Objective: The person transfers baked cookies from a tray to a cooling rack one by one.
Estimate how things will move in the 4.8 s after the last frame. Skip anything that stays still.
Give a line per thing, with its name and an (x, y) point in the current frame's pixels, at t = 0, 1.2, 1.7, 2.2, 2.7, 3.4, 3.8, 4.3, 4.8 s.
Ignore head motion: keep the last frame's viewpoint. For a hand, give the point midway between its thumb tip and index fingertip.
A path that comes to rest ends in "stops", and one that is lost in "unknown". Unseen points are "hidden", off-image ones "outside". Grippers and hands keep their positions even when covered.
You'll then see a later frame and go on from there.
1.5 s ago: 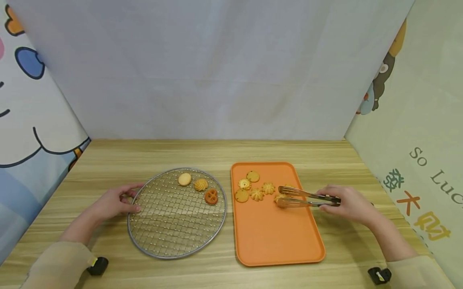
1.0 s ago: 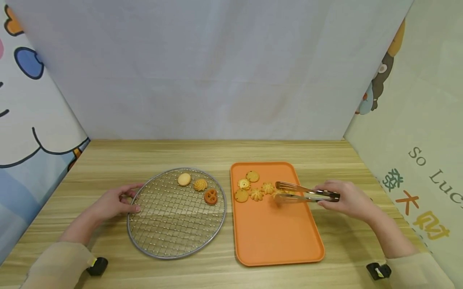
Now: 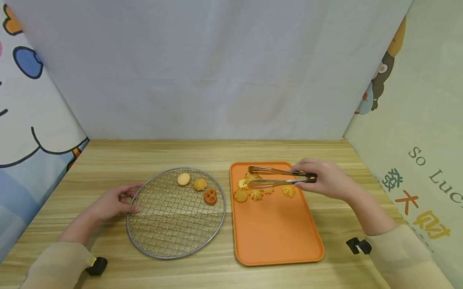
metal tongs: (281, 177) (236, 191) (228, 200) (227, 203) (228, 204) (239, 198) (258, 188) (283, 182) (300, 183)
golden swirl cookie: (253, 179) (211, 197) (207, 207) (206, 211) (208, 214) stops
right hand: (286, 178) (244, 187) (237, 195) (236, 198) (237, 199) (247, 193) (262, 186) (285, 182) (300, 183)

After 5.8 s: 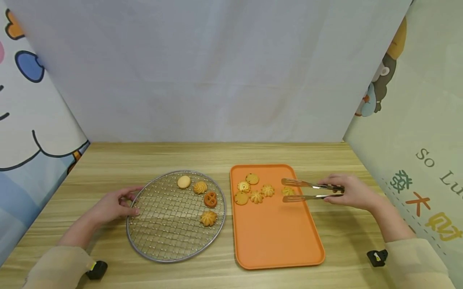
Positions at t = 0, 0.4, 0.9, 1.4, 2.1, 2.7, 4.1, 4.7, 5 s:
metal tongs: (312, 191) (313, 190) (312, 189) (312, 189) (310, 186) (307, 181) (260, 162) (231, 178) (220, 192)
golden swirl cookie: (289, 193) (289, 193) (288, 192) (287, 192) (284, 189) (281, 184) (232, 169) (204, 190) (196, 206)
right hand: (313, 190) (313, 189) (313, 188) (313, 188) (311, 186) (308, 181) (266, 161) (239, 173) (228, 185)

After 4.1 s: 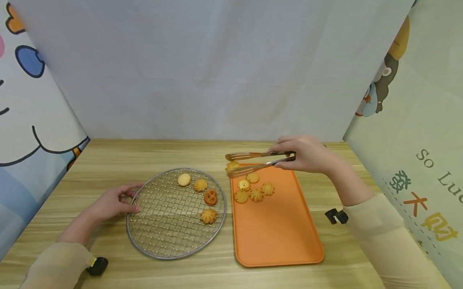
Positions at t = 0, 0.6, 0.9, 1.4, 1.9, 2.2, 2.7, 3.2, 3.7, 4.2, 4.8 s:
metal tongs: (260, 161) (231, 177) (220, 190) (206, 210) (206, 216) (210, 219) (211, 219) (216, 214) (231, 203) (249, 194) (274, 185)
golden swirl cookie: (233, 168) (205, 188) (197, 204) (185, 225) (186, 233) (190, 234) stops
right hand: (267, 160) (240, 172) (229, 184) (216, 200) (216, 207) (219, 208) (220, 209) (226, 204) (239, 196) (257, 187) (278, 182)

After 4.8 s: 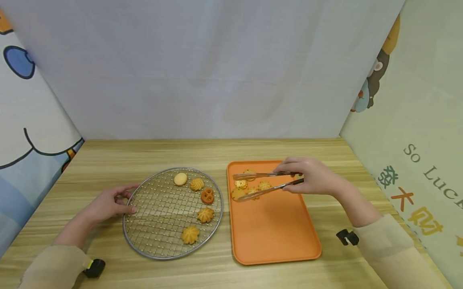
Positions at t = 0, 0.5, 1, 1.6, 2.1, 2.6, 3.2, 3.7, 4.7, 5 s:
metal tongs: (268, 182) (282, 181) (289, 182) (288, 183) (287, 183) (286, 183) (288, 180) (285, 176) (257, 165) (244, 166)
golden swirl cookie: (265, 186) (265, 186) (265, 186) (265, 186) (264, 186) (263, 186) (264, 184) (260, 180) (229, 171) (216, 172)
right hand: (273, 180) (284, 180) (290, 182) (289, 183) (288, 182) (288, 181) (291, 180) (288, 175) (263, 164) (251, 164)

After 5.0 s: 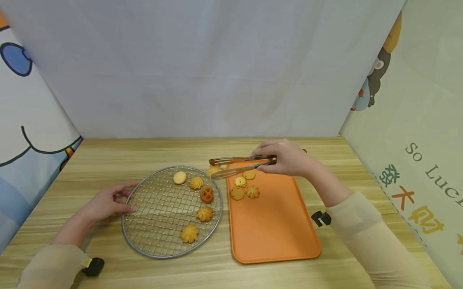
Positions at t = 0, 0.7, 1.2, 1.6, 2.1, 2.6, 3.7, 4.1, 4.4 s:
metal tongs: (243, 165) (214, 183) (207, 191) (207, 191) (207, 192) (212, 187) (245, 173) (261, 172) (269, 173)
golden swirl cookie: (215, 171) (188, 191) (183, 200) (186, 201) stops
right hand: (250, 163) (224, 178) (217, 185) (216, 185) (217, 186) (221, 182) (249, 171) (264, 170) (272, 173)

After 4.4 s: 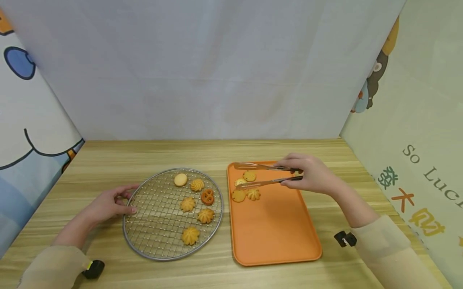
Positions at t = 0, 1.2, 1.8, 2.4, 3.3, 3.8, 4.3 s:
metal tongs: (269, 175) (276, 189) (275, 189) (276, 190) (276, 189) (271, 184) (261, 177)
golden swirl cookie: (253, 194) (253, 194) (253, 194) (252, 192) (251, 193) (247, 189) (235, 183)
right hand: (272, 175) (278, 188) (277, 188) (278, 188) (279, 186) (275, 182) (266, 175)

